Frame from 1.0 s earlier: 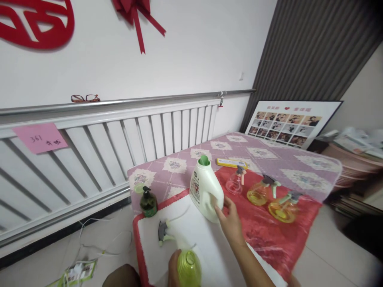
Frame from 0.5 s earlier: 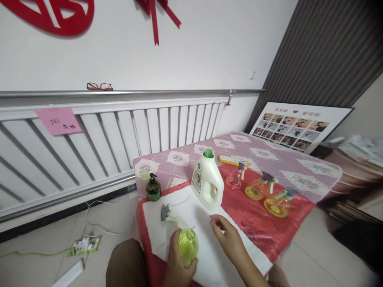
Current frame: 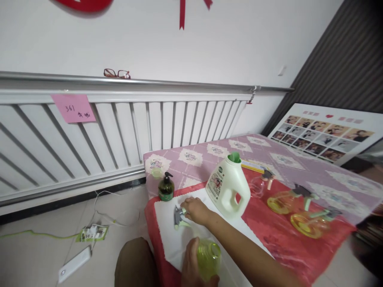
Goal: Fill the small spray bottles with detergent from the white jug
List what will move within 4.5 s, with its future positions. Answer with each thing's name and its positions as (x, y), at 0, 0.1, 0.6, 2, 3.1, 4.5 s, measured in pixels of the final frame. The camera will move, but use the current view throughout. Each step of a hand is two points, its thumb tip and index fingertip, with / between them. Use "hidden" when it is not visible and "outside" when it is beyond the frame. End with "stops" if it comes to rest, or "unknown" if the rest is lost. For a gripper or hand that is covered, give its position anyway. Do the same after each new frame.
grey trigger spray head: (179, 216) (179, 216) (195, 195) (217, 245) (217, 242) (222, 245)
left hand: (213, 275)/(194, 239) (215, 276)/(194, 240) (208, 277)/(196, 240) (207, 276)/(198, 242) (206, 272)/(196, 240) (210, 270)/(196, 241)
right hand: (183, 214)/(182, 207) (182, 214)/(180, 207) (201, 202)/(200, 196) (216, 255)/(214, 241) (208, 254)/(215, 242) (216, 261)/(215, 243)

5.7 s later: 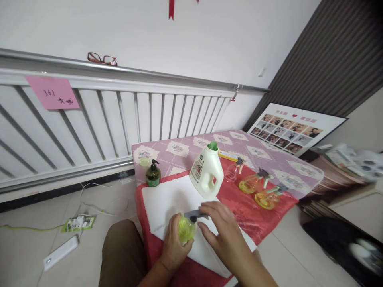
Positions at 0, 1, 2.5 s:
right hand: (202, 224)/(196, 211) (189, 197)/(185, 189) (188, 227)/(186, 209)

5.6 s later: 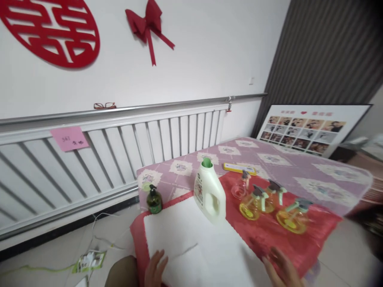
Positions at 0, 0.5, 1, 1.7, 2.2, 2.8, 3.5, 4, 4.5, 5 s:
dark green pump bottle: (154, 203) (156, 197) (173, 222) (194, 257) stops
black pump head with tube: (153, 189) (153, 188) (166, 209) (193, 247) (193, 247) (194, 245) (192, 244) (190, 244) (191, 248) (191, 248)

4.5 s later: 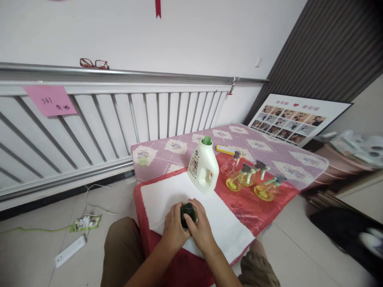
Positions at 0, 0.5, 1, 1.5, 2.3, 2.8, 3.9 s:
white detergent jug: (203, 166) (203, 166) (203, 166) (203, 166) (203, 166) (203, 166) (214, 169)
black pump head with tube: (188, 210) (188, 209) (191, 209) (188, 206) (214, 178) (174, 188) (172, 190)
right hand: (187, 214)/(189, 203) (187, 215)/(188, 200) (186, 214)/(190, 200) (186, 213)/(190, 201) (204, 183)/(206, 177) (178, 180)/(178, 177) (225, 171)/(224, 169)

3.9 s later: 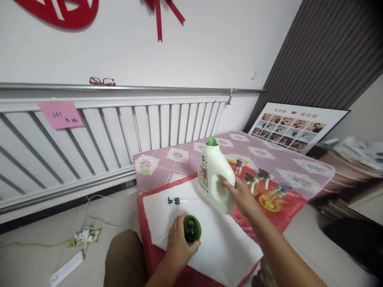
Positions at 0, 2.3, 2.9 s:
white detergent jug: (215, 179) (238, 232) (240, 233)
right hand: (227, 181)/(226, 179) (241, 225)/(251, 223) (242, 225)/(250, 224)

